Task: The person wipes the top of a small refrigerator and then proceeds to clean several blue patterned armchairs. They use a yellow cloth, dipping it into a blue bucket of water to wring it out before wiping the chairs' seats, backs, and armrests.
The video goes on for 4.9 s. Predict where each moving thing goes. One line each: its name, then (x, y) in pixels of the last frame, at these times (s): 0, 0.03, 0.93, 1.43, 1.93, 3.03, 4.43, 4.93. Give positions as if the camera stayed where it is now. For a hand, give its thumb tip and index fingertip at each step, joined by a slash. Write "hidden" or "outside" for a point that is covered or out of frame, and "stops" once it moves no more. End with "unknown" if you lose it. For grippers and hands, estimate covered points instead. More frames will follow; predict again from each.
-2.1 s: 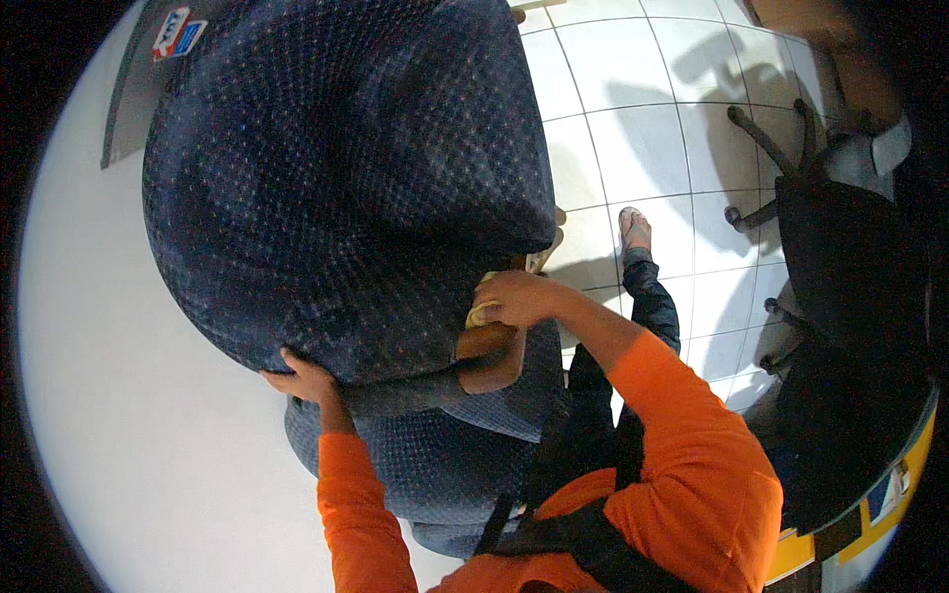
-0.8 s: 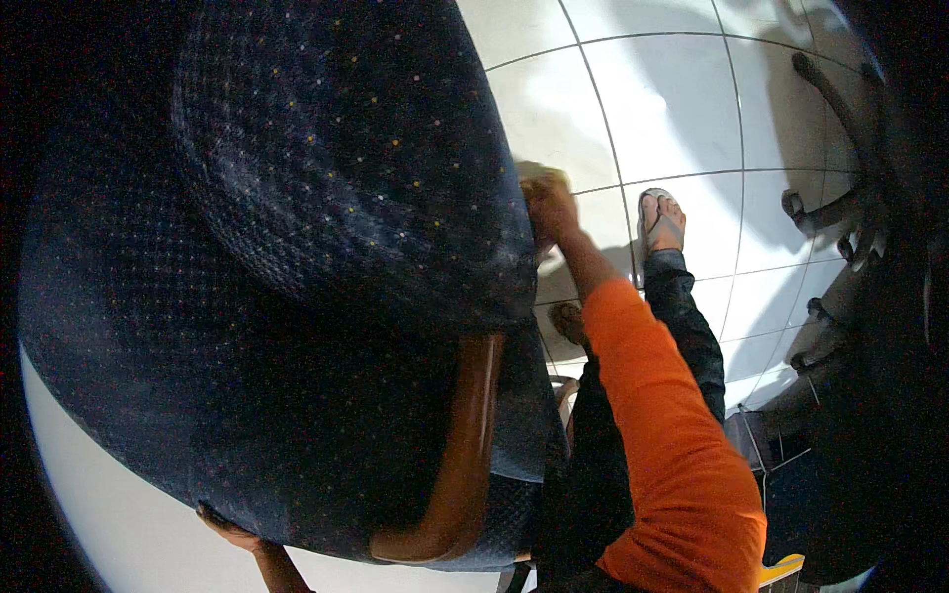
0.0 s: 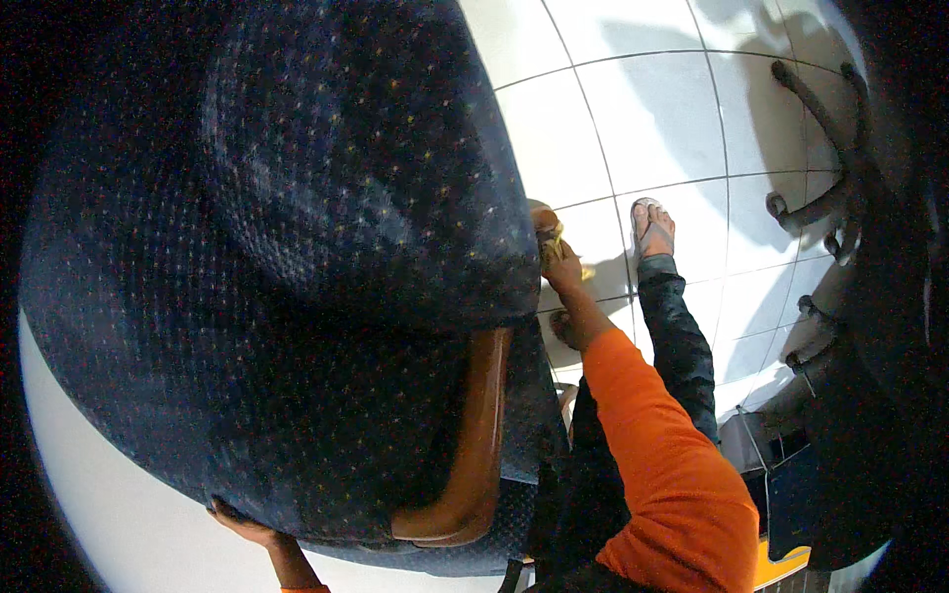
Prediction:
yellow cloth: (555, 245) (555, 244) (468, 435) (397, 571) (507, 579) (463, 484) (521, 546) outside
left hand: (246, 501)/(210, 495) (245, 501)/(210, 495) (221, 480)/(212, 495) (244, 547)/(230, 516) (495, 578)/(504, 559) (491, 485)/(511, 464) (527, 561)/(535, 544) outside
right hand: (541, 249)/(553, 239) (536, 247)/(551, 235) (512, 435)/(498, 410) (403, 577)/(382, 560) outside/(491, 577) (449, 501)/(398, 489) (537, 564)/(520, 514) (556, 579)/(521, 536)

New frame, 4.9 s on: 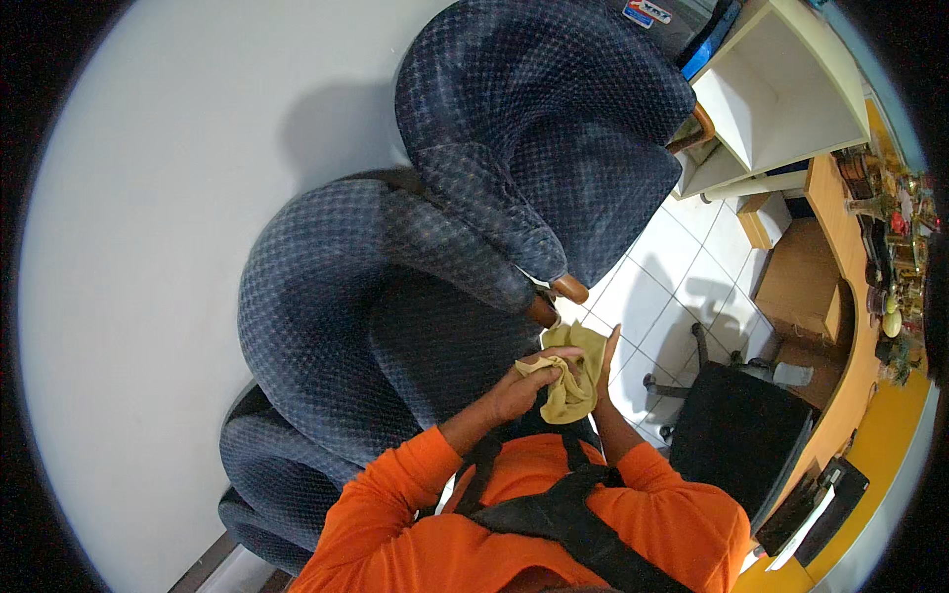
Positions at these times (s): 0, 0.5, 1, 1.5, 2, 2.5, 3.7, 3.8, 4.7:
yellow cloth: (569, 372) (546, 363) (590, 256) (561, 226) (585, 215) (520, 249) (437, 137) (450, 164) (417, 146)
left hand: (557, 371)/(579, 353) (496, 344)/(495, 325) (416, 319)/(405, 301) (324, 223)/(299, 206) (325, 227)/(299, 208) (314, 237)/(290, 212) (322, 237)/(295, 213) stops
right hand: (608, 339)/(578, 331) (589, 369)/(562, 349) (583, 267)/(585, 258) (552, 233)/(555, 241) (556, 240)/(571, 217) (542, 288)/(532, 268) (442, 182)/(428, 154) (474, 210)/(457, 194) (427, 166)/(418, 151)

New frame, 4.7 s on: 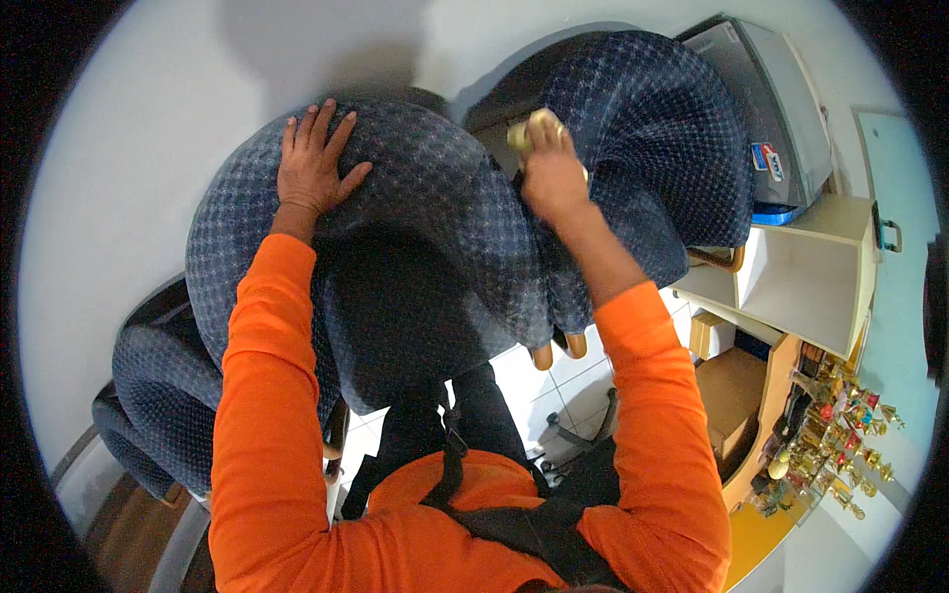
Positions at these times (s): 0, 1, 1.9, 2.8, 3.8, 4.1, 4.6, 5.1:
yellow cloth: (534, 133) (585, 207) (610, 222) (578, 210) (583, 308) (575, 328) (561, 338) (607, 301)
left hand: (365, 161)/(354, 111) (359, 165)/(348, 117) (355, 166)/(340, 121) (351, 164)/(336, 120) (353, 161)/(338, 115) (352, 159)/(339, 114) (356, 156)/(343, 111) (358, 158)/(348, 113)
right hand: (531, 161)/(529, 137) (572, 242)/(577, 224) (611, 228)/(607, 224) (573, 229)/(575, 222) (573, 333)/(580, 322) (544, 343)/(562, 332) (553, 363)/(564, 354) (576, 324)/(594, 308)

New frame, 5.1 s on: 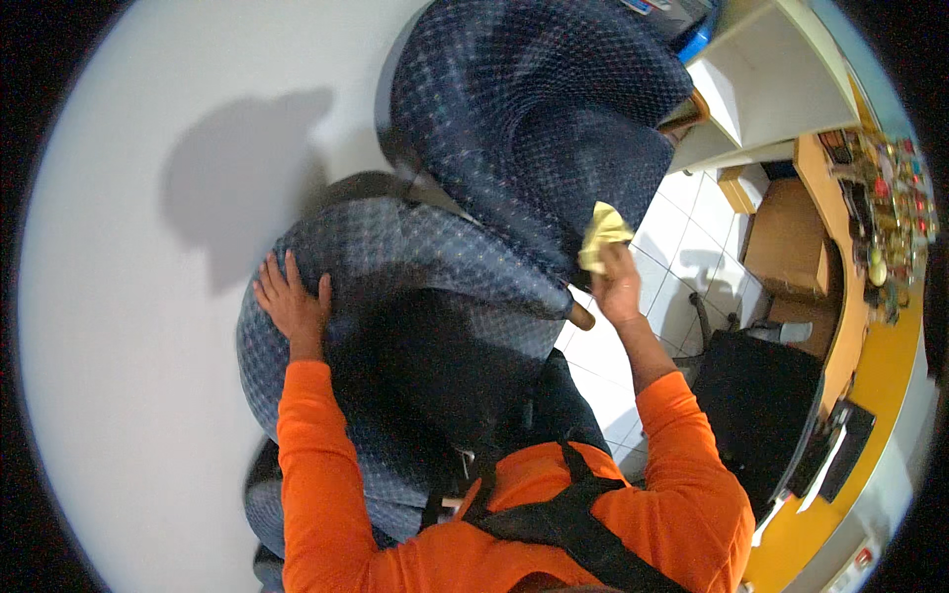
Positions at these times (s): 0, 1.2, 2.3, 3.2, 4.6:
yellow cloth: (602, 234) (484, 189) (607, 50) (588, 31) (440, 172)
left hand: (322, 272)/(288, 249) (336, 275)/(300, 250) (325, 283)/(287, 267) stops
right hand: (590, 273)/(595, 248) (520, 195)/(492, 194) (629, 35)/(622, 35) (572, 38)/(583, 33) (475, 177)/(448, 154)

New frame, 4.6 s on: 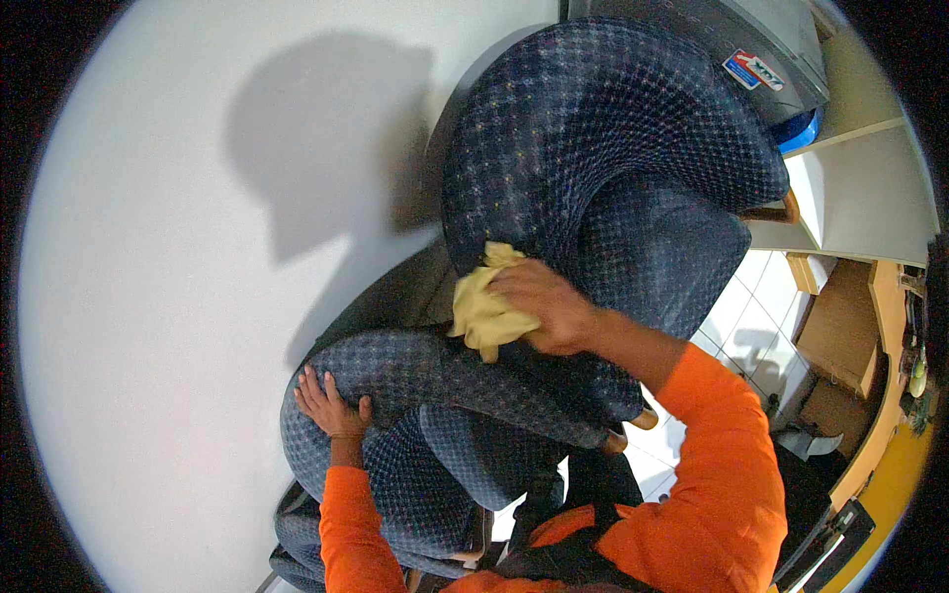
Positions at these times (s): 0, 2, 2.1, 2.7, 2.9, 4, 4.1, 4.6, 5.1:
yellow cloth: (489, 302) (633, 186) (626, 185) (637, 256) (607, 141) (663, 91) (672, 25) (654, 25) (623, 21)
left hand: (364, 393)/(327, 369) (349, 405)/(305, 379) (349, 405)/(306, 378) (354, 398)/(314, 373) (355, 397)/(316, 372) (360, 391)/(322, 370) stops
right hand: (527, 309)/(499, 283) (630, 192)/(624, 182) (621, 191)/(616, 182) (643, 256)/(643, 241) (589, 169)/(604, 153) (662, 125)/(672, 102) (642, 56)/(665, 44) (637, 37)/(640, 28) (612, 65)/(617, 52)

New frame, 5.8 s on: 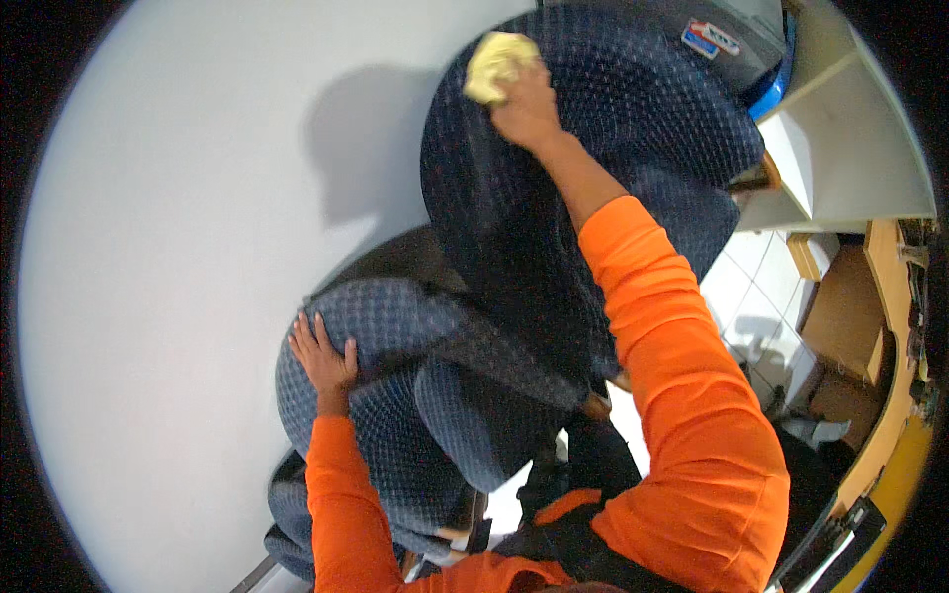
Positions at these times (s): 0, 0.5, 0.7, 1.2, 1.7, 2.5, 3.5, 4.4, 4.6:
yellow cloth: (498, 65) (608, 351) (646, 427) (656, 473) (645, 398) (741, 113) (766, 160) (587, 240) (544, 279)
left hand: (350, 338)/(317, 316) (406, 377)/(374, 349) (476, 468)/(452, 446) (487, 532)/(473, 521) (509, 527)/(493, 515) (529, 317)/(470, 307) unknown
right hand: (502, 115)/(499, 91) (620, 377)/(614, 365) (649, 439)/(652, 430) (641, 466)/(647, 455) (676, 379)/(655, 371) (733, 136)/(741, 108) (755, 169)/(763, 157) (595, 266)/(584, 246) (561, 319)/(539, 286)

